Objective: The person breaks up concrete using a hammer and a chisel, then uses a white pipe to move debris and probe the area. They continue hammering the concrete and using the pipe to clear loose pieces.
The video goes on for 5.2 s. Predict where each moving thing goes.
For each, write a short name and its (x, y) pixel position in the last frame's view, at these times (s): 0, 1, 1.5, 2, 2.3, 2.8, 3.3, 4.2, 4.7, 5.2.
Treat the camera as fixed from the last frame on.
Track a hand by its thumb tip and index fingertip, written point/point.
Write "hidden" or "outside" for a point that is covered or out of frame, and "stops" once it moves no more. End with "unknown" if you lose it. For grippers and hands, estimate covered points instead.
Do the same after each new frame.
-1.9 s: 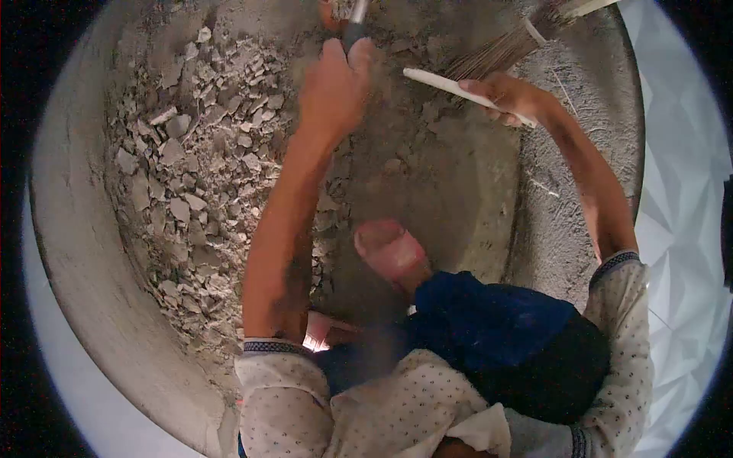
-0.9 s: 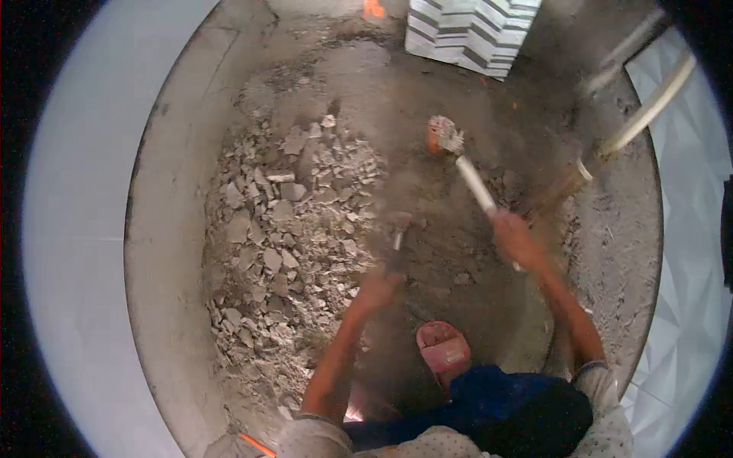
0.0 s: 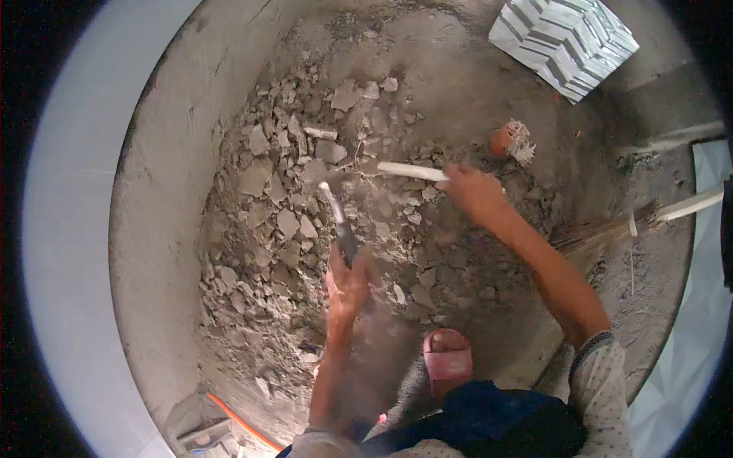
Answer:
claw hammer with black grip: (346, 238) (353, 245) (374, 223) (379, 218) (381, 216) (388, 220) (390, 224) (409, 224) (391, 148) (412, 170)
short white pipe: (433, 175) (415, 170) (414, 170) (415, 170) (416, 171) (418, 172) (422, 174) (448, 166) (466, 140) (456, 179)
left hand: (364, 246)/(360, 252) (366, 236)/(386, 235) (377, 216)/(395, 223) (372, 215)/(390, 226) (383, 207)/(396, 224) (391, 214)/(403, 223) (393, 214)/(409, 218) (431, 218)/(427, 230) (402, 143)/(405, 158) (419, 171)/(407, 170)
right hand: (443, 187)/(453, 175) (420, 183)/(433, 170) (420, 185)/(432, 172) (422, 186)/(431, 171) (421, 184)/(432, 172) (423, 186)/(435, 175) (429, 190)/(437, 182) (457, 183)/(470, 178) (481, 161)/(487, 162) (472, 202)/(482, 210)

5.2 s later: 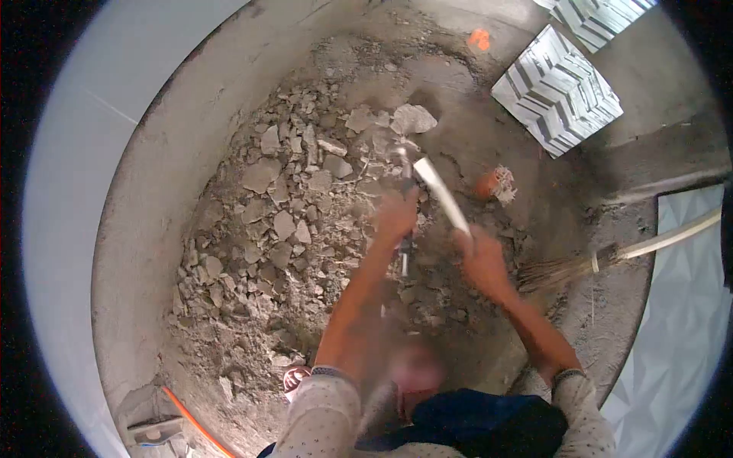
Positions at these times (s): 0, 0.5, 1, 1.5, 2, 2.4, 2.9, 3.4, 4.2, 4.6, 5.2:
claw hammer with black grip: (407, 197) (380, 272) (352, 221) (371, 228) (367, 229) (365, 233) (409, 213) (391, 218) (380, 229) (389, 225) (415, 224)
short white pipe: (450, 207) (457, 232) (441, 180) (437, 178) (436, 179) (436, 182) (438, 183) (435, 183) (436, 183) (441, 183) (447, 175)
left hand: (413, 198)/(401, 197) (390, 277)/(389, 284) (357, 219)/(368, 228) (388, 216)/(397, 220) (375, 209)/(385, 214) (371, 220)/(385, 221) (414, 206)/(408, 212) (399, 214)/(410, 217) (385, 220)/(401, 223) (406, 213)/(408, 214) (418, 206)/(428, 220)
right hand: (461, 228)/(467, 236) (462, 248)/(468, 255) (450, 192)/(464, 201) (443, 190)/(457, 198) (440, 190)/(457, 198) (443, 195)/(455, 194) (440, 195)/(455, 197) (440, 198)/(454, 197) (444, 200)/(453, 196) (446, 200)/(459, 200) (454, 188)/(468, 191)

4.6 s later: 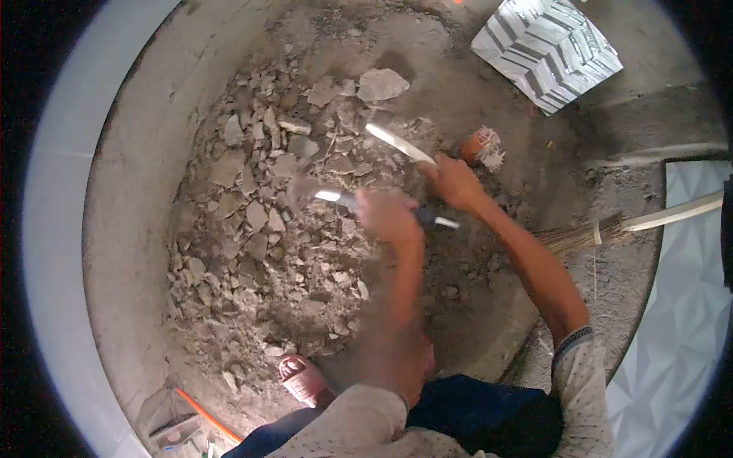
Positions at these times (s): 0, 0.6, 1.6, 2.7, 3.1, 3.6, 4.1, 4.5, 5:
claw hammer with black grip: (362, 204) (386, 202) (364, 213) (347, 239) stops
short white pipe: (413, 152) (422, 143) (426, 139) (506, 100) (487, 112) (453, 103) (476, 102) (411, 100) (452, 113)
long concrete slab: hidden hidden hidden hidden hidden hidden (432, 82) (355, 64) (323, 77)
left hand: (380, 189)/(382, 189) (388, 182)/(400, 197) (372, 201)/(376, 221) (357, 237)/(359, 257) (360, 240)/(359, 254) (358, 243)/(355, 252) (356, 245)/(353, 257) (357, 246)/(357, 259) (353, 248)/(354, 254)
right hand: (421, 171)/(437, 169) (430, 156)/(448, 159) (438, 155)/(450, 149) (515, 112)/(516, 120) (490, 114)/(493, 126) (470, 112)/(470, 128) (480, 96)/(477, 110) (419, 107)/(413, 127) (464, 119)/(474, 131)

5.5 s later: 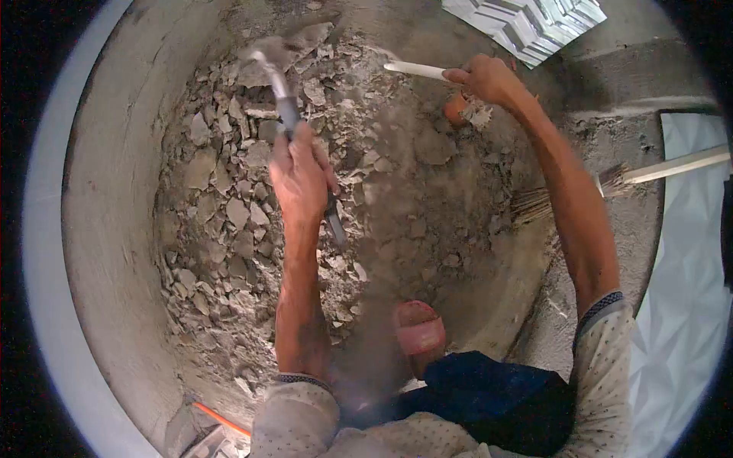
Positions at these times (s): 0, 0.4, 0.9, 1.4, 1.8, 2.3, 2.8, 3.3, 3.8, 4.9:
claw hammer with black grip: (293, 126) (364, 119) (359, 113) (341, 112) (275, 102) (297, 101) (335, 111) (362, 124) (353, 167) (334, 195)
short white pipe: (435, 73) (433, 74) (432, 69) (431, 67) (435, 66) (438, 68) (435, 66) (438, 67) (446, 89) (460, 131)
left hand: (305, 124)/(314, 143) (378, 120)/(369, 135) (357, 110)/(344, 122) (349, 106)/(338, 110) (289, 81)/(312, 95) (311, 87)/(329, 100) (361, 105)/(351, 114) (372, 125)/(371, 140) (357, 165)/(359, 183) (344, 201)/(344, 209)
right hand: (444, 78)/(468, 84) (439, 71)/(466, 72) (440, 67)/(468, 64) (435, 65)/(465, 60) (439, 64)/(470, 58) (444, 67)/(473, 62) (441, 67)/(467, 54) (446, 60)/(472, 48) (464, 88)/(481, 95) (476, 141)/(481, 146)

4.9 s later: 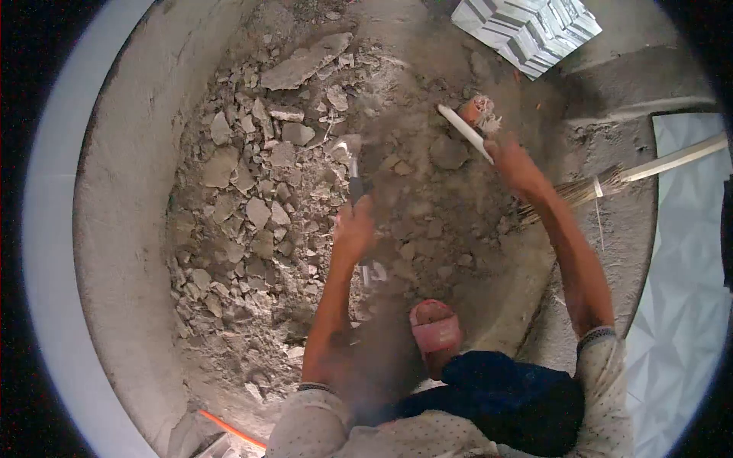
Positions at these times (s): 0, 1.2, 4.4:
claw hammer with black grip: (357, 196) (354, 200) (355, 133)
short white pipe: (474, 137) (434, 120) (415, 67)
left hand: (367, 201)/(366, 209) (369, 215)/(367, 220) (366, 118)/(384, 128)
right hand: (490, 146)/(493, 151) (447, 133)/(462, 139) (449, 55)/(468, 38)

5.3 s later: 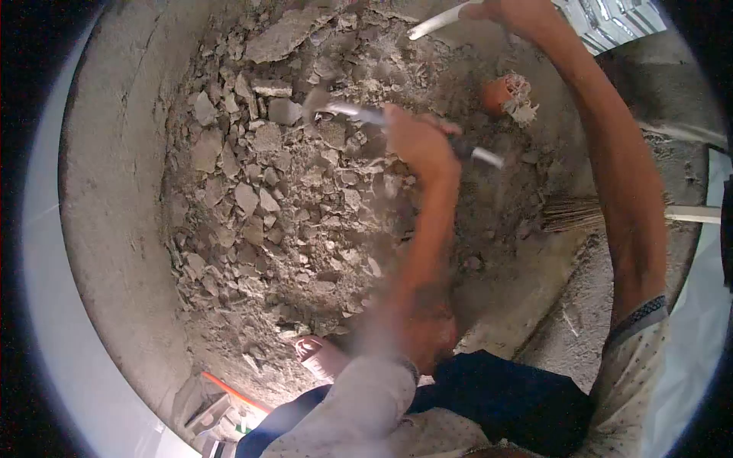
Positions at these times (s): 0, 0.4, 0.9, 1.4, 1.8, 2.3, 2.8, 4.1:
claw hammer with black grip: (389, 121) (391, 146) (330, 199) (312, 234) (309, 245) (281, 268) (265, 312) (257, 285)
short white pipe: (458, 14) (470, 7) (493, 27) (564, 51) (593, 62) (514, 141) (396, 303) (383, 293)
left hand: (404, 98)/(422, 111) (400, 145)/(405, 171) (334, 212)/(344, 229) (313, 238)/(322, 257) (321, 249)/(322, 266) (294, 288)/(281, 286) (274, 325)/(259, 315) (259, 308)/(257, 295)
right hand: (474, 17)/(504, 5) (480, 3)/outside (519, 32)/(537, 45) (586, 67)/(594, 84) (601, 95)/(591, 105) (529, 192)/(519, 189) (419, 323)/(420, 325) (396, 327)/(409, 317)

